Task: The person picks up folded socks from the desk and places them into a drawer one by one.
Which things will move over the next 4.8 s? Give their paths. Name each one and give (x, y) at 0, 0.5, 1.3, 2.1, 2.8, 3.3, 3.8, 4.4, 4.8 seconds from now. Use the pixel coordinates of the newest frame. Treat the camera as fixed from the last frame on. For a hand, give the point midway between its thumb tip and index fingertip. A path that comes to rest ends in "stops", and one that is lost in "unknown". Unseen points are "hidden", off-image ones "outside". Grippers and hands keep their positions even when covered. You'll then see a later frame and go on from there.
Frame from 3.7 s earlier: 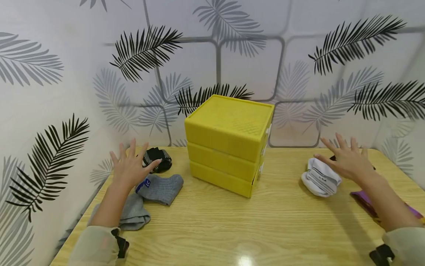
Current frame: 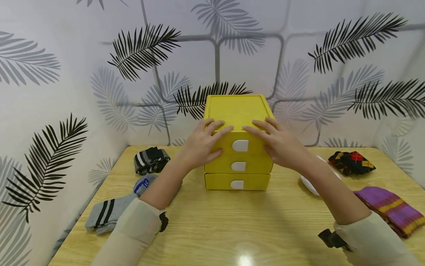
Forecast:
yellow drawer with white handle: (240, 145) (240, 145) (240, 145) (241, 141) (242, 146) (244, 151) (247, 157) (246, 163) (247, 166)
left hand: (228, 138) (230, 135) (215, 111) unknown
right hand: (253, 134) (253, 133) (251, 135) (237, 141) (237, 146) (240, 156) (243, 166) (243, 179) (245, 184)

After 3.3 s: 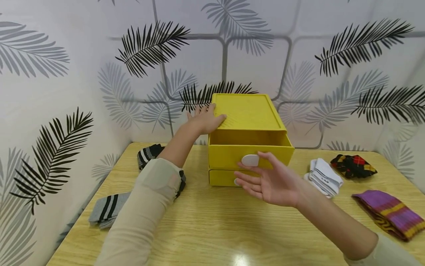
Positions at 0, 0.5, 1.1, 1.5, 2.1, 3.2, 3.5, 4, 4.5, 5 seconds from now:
yellow drawer with white handle: (250, 150) (252, 156) (252, 162) (253, 165) stops
right hand: (246, 155) (250, 165) (250, 177) (252, 183) (252, 191) (291, 190) (316, 176) (302, 176) (306, 176) (306, 176)

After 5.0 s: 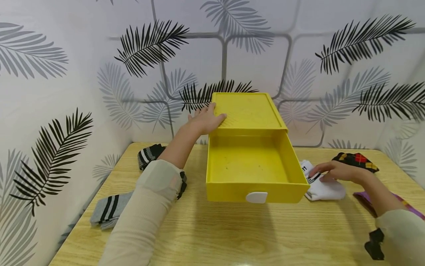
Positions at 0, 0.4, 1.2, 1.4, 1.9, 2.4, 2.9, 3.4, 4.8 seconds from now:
white socks with black stripes: (322, 184) (319, 187) (320, 186) (321, 185) (326, 171) (340, 144) (320, 137) (282, 141) (233, 160)
right hand: (307, 174) (306, 176) (306, 175) (309, 175) (318, 161) (332, 133) (314, 126) (281, 131) (236, 157)

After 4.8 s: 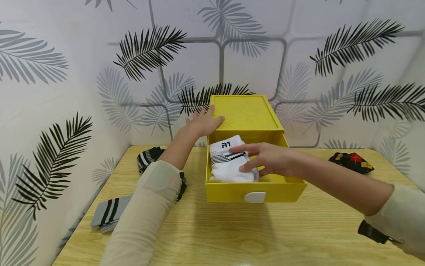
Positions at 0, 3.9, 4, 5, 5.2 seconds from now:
purple socks with yellow stripes: hidden hidden (373, 206) (363, 193) (359, 187)

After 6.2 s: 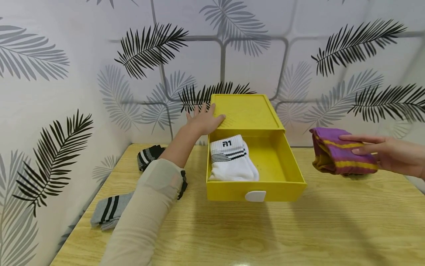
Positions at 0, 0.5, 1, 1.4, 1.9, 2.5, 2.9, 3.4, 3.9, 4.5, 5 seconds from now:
yellow drawer with white handle: (254, 167) (254, 167) (254, 167) (254, 167) (254, 167) (254, 167) (254, 167) (254, 167) (254, 167) (253, 159) (250, 151)
purple socks with yellow stripes: (342, 152) (320, 137) (282, 152) (272, 157) (270, 159) (272, 161) stops
right hand: (338, 142) (318, 128) (281, 141) (269, 149) (264, 154) (277, 148) (288, 154) (244, 204) (242, 189) (241, 173) (238, 160)

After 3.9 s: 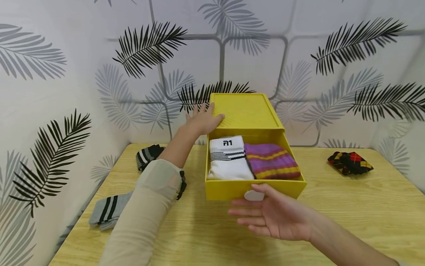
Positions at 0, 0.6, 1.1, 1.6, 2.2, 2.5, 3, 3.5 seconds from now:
yellow drawer with white handle: (253, 166) (252, 158) (249, 151) (247, 145) (246, 141) stops
right hand: (241, 189) (240, 173) (237, 159) (235, 149) (234, 141) (233, 149) (234, 160) (234, 161)

